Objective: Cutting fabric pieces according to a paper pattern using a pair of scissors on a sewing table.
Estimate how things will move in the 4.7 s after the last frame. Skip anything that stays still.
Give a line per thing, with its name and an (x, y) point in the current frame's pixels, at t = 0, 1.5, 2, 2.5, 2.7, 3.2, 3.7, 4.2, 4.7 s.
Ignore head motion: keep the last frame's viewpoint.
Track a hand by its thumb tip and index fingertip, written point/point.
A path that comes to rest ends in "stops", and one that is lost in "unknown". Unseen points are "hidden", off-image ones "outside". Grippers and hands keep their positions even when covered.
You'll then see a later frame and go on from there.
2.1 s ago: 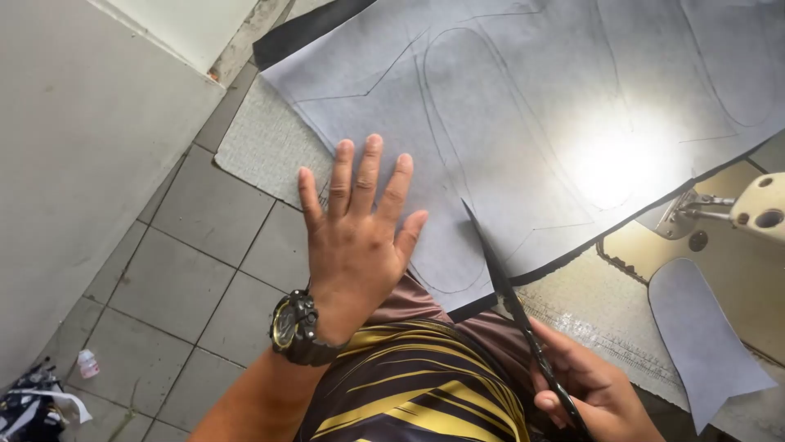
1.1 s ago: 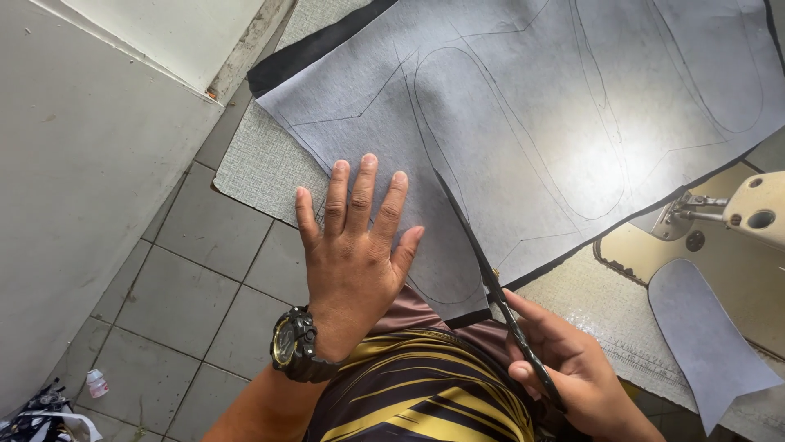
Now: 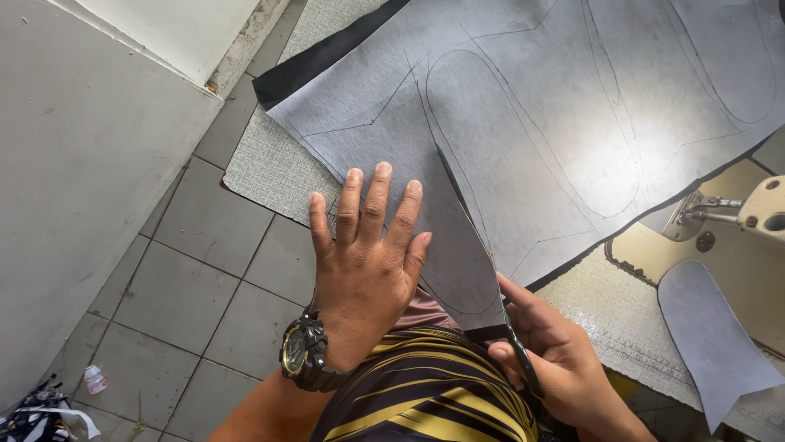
black scissors: (504, 309) (455, 209) (437, 148) (449, 134) (462, 184) (528, 323) (517, 371) (485, 364) (476, 351)
large gray fabric sheet with traced outlines: (552, 126) (560, 122) (561, 121) (595, 108) stops
gray and black fishtail fabric piece: hidden hidden hidden (349, 178) (318, 150) (316, 167) (332, 190) (307, 199) (306, 202)
left hand: (428, 232)/(417, 185) (427, 233)/(417, 187) (424, 238)/(416, 189) (391, 234)/(362, 194) (388, 236)/(319, 170) (340, 232)/(350, 209) (382, 220)/(391, 184) (379, 222)/(387, 206) (378, 222)/(387, 208)
right hand: (494, 350)/(494, 276) (449, 277)/(462, 211) (435, 220)/(444, 159) (449, 208)/(458, 147) (457, 265)/(463, 196) (528, 428)/(517, 344) (549, 421)/(527, 399) (480, 440)/(475, 381) (472, 429)/(470, 371)

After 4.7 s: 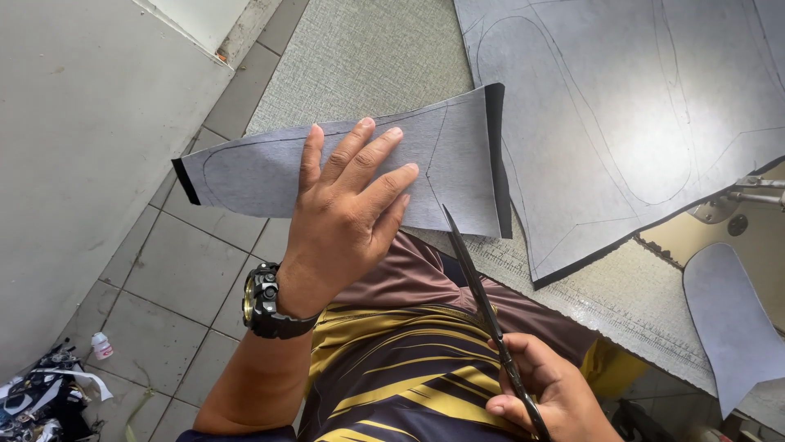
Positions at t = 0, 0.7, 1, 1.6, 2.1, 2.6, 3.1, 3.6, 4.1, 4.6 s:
black scissors: (493, 329) (494, 320) (494, 321) (489, 315) (496, 314) (496, 308) (494, 309) (490, 301) stops
gray and black fishtail fabric piece: (331, 166) (332, 168) (335, 170) (338, 176) (371, 221) (386, 223) (393, 219) (394, 225) (399, 226) (402, 237)
left hand: (405, 190)/(415, 175) (405, 193)/(415, 176) (405, 195)/(416, 178) (409, 201)/(420, 185) (437, 255)/(436, 220) (450, 253)/(448, 228) (449, 249)/(434, 254) (447, 256)/(438, 264) (450, 266)/(438, 273) (448, 279)/(442, 283)
right hand: (486, 404)/(486, 349) (485, 393)/(483, 338) (486, 390)/(484, 340) (478, 384)/(477, 335) (486, 385)/(489, 343) (485, 379)/(488, 338) (484, 379)/(485, 336) (475, 372)/(479, 321) (464, 360)/(474, 311) (468, 353)/(480, 308)

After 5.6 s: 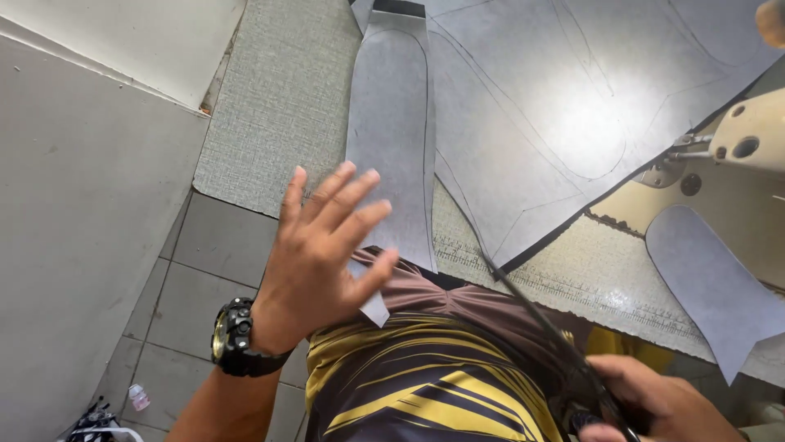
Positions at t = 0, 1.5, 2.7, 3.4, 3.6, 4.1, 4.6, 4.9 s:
black scissors: (564, 350) (504, 335) (501, 330) (497, 326) stops
gray and black fishtail fabric piece: (392, 147) (361, 165) (372, 188) (386, 211) (390, 215) (403, 229) (402, 229) (405, 238)
left hand: (396, 251)/(389, 212) (403, 276)/(375, 216) (385, 222)/(363, 176) (394, 247)/(375, 201) (395, 249)/(378, 206) (401, 262)/(389, 222) (399, 263)/(388, 224) (399, 270)/(392, 232)
right hand: (576, 431)/(572, 367) (510, 415)/(504, 359) (504, 408)/(499, 352) (494, 396)/(489, 347) (497, 401)/(492, 351) (484, 382)/(482, 340) (484, 383)/(481, 342) (476, 373)/(476, 335)

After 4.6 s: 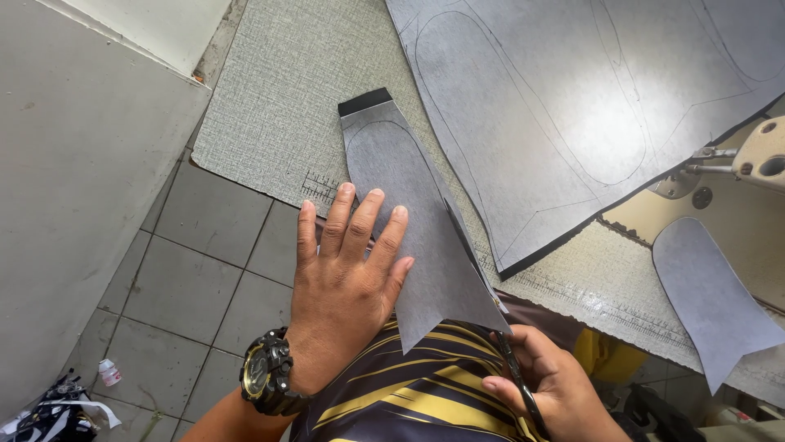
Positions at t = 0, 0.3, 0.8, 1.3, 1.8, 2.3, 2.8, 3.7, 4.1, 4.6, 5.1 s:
black scissors: (502, 322) (501, 324) (494, 317) (491, 317) (489, 308) (487, 312) (484, 304) (485, 309) (484, 309) (490, 318) (494, 329)
gray and black fishtail fabric piece: (417, 221) (420, 231) (423, 239) (425, 261) (439, 283) (438, 284) (422, 298) (400, 305) (395, 300) (370, 304) (367, 276)
left hand: (411, 255)/(403, 215) (411, 263)/(407, 223) (411, 269)/(410, 230) (405, 284)/(385, 284) (443, 289)/(454, 290) (440, 290)/(453, 294) (428, 304)/(437, 308) (403, 264)/(358, 283) (397, 263)/(352, 282) (388, 264)/(351, 285) (361, 251)/(354, 266)
right hand: (485, 382)/(483, 340) (477, 371)/(478, 333) (471, 361)/(473, 322) (482, 382)/(480, 343) (468, 381)/(475, 326) (469, 384)/(476, 333) (470, 371)/(475, 326) (470, 378)/(471, 333) (471, 378)/(472, 333) (482, 392)/(481, 346) (489, 401)/(488, 355)

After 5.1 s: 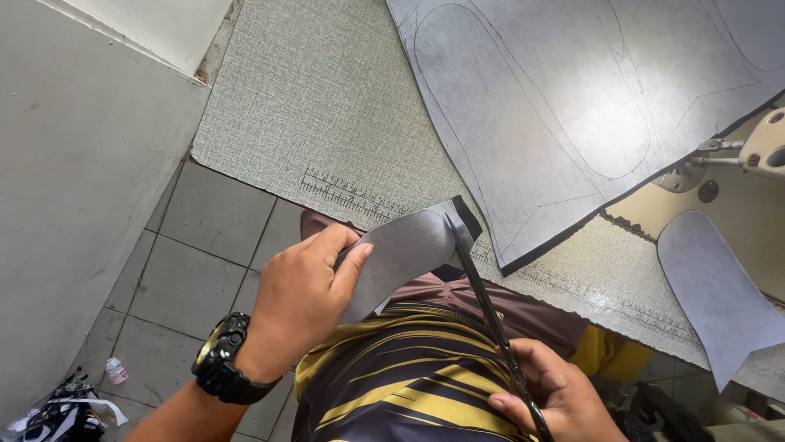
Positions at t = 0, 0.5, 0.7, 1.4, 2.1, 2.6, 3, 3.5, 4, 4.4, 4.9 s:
black scissors: (497, 327) (491, 313) (494, 316) (504, 326) (504, 322) (506, 315) (505, 313) (513, 316) (534, 313) (562, 283) (548, 282)
gray and black fishtail fabric piece: (368, 273) (368, 297) (365, 298) (347, 286) (337, 282) (338, 277) (338, 277) (337, 270) (332, 229) (354, 190) (383, 221)
left hand: (362, 248)/(355, 262) (376, 260)/(368, 272) (375, 260)/(367, 271) (366, 255)/(351, 261) (359, 240)/(350, 238) (360, 238)/(351, 234) (363, 238)/(354, 232) (364, 233)/(354, 229) (359, 199)/(356, 203) (389, 241)/(398, 191) (362, 236)/(372, 226)
right hand: (492, 398)/(491, 352) (485, 385)/(486, 337) (489, 388)/(486, 338) (505, 397)/(498, 349) (507, 387)/(498, 333) (509, 383)/(496, 335) (508, 381)/(497, 333) (522, 383)/(508, 339) (545, 383)/(534, 339) (558, 364)/(552, 320) (545, 359)/(542, 310)

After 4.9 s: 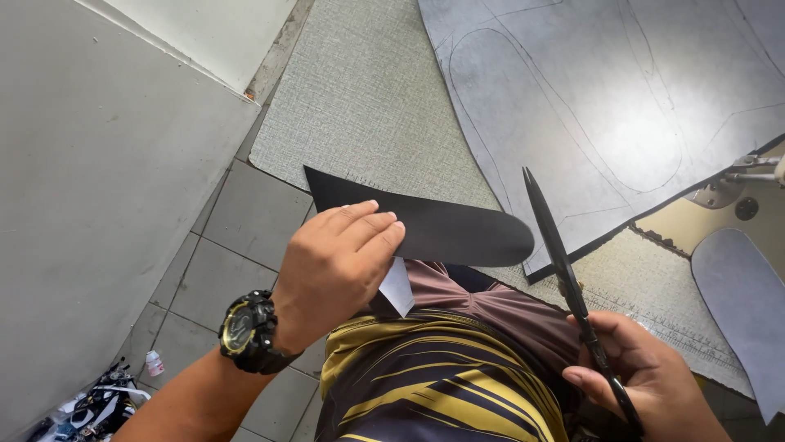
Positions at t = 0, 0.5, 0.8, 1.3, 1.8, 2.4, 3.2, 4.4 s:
black scissors: (573, 295) (587, 309) (584, 292) (631, 327) outside outside (594, 365) (574, 333)
large gray fabric sheet with traced outlines: (611, 83) (611, 83) (611, 83) (611, 83) (611, 83) (611, 83) (540, 96) (517, 120)
gray and black fishtail fabric piece: (411, 227) (493, 277) (481, 279) (617, 372) (707, 302) outside stops
left hand: (392, 237)/(401, 229) (429, 273)/(427, 279) (425, 276)/(427, 282) (605, 326)/(608, 324) outside/(775, 275) (747, 410)/(780, 314) (495, 269)/(479, 217) (452, 239)/(433, 166)
right hand: (568, 372)/(566, 323) (578, 372)/(577, 325) (578, 372)/(579, 326) (622, 402)/(624, 351) outside outside (597, 434)/(605, 382) (577, 398)/(566, 359)

